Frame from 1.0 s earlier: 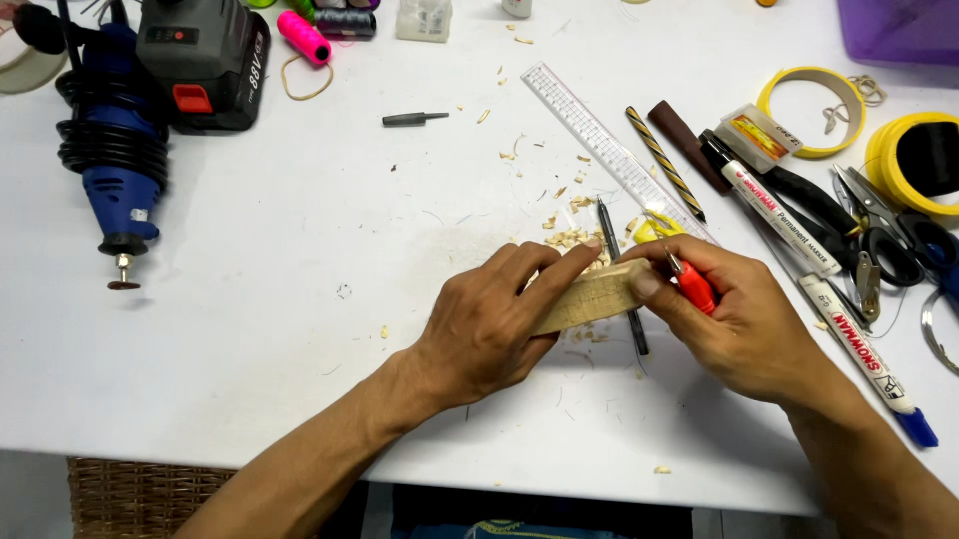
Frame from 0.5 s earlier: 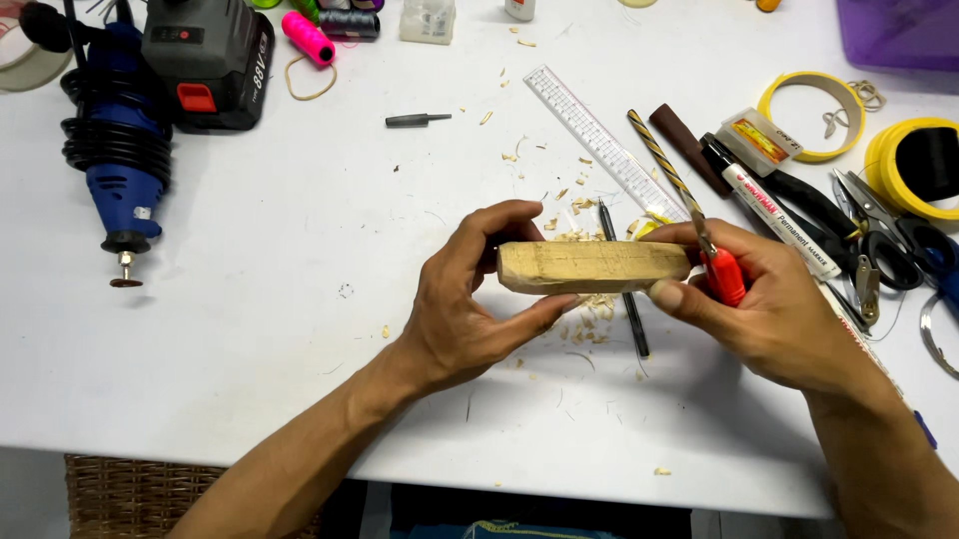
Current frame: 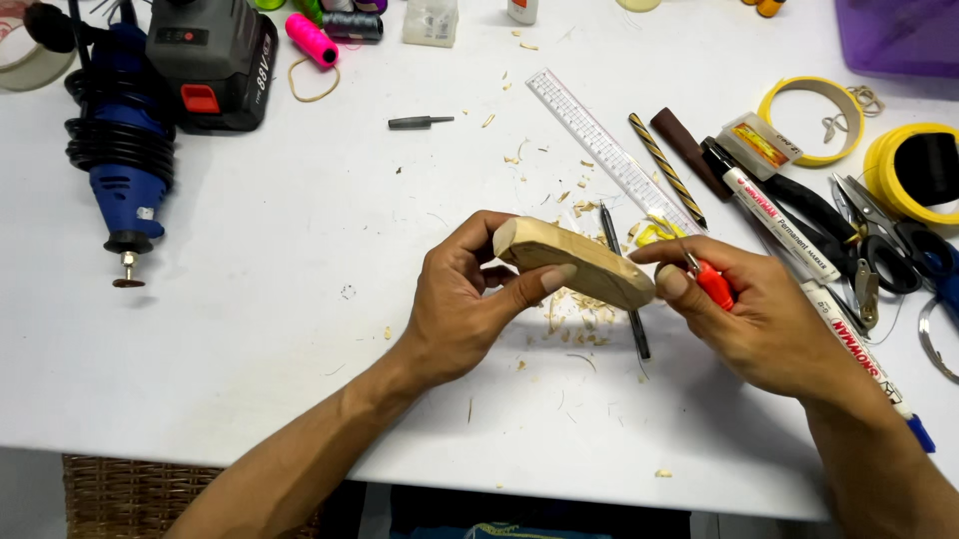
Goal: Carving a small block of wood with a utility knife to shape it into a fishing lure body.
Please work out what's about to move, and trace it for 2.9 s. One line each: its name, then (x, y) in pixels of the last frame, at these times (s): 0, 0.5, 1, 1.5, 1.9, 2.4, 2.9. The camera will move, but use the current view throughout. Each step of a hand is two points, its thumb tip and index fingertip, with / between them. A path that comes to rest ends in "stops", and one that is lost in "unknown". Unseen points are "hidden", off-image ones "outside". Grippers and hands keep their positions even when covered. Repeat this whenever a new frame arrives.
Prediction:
small wooden block: (574, 262) (498, 178) (507, 191) (508, 190) (548, 242) (590, 294) (582, 327)
red utility knife: (713, 284) (722, 270) (744, 253) (710, 252) (749, 251) (723, 291) (699, 300)
left hand: (561, 275)/(543, 242) (483, 186)/(463, 177) (223, 100)/(293, 88) (500, 224)/(478, 172) (516, 253)/(519, 233) (556, 301)/(560, 277) (600, 357)/(580, 357)
right hand: (661, 276)/(634, 264) (671, 268)/(672, 227) (692, 245)/(700, 212) (682, 261)/(674, 211) (706, 250)/(707, 246) (651, 313)/(660, 298) (643, 311)/(631, 269)

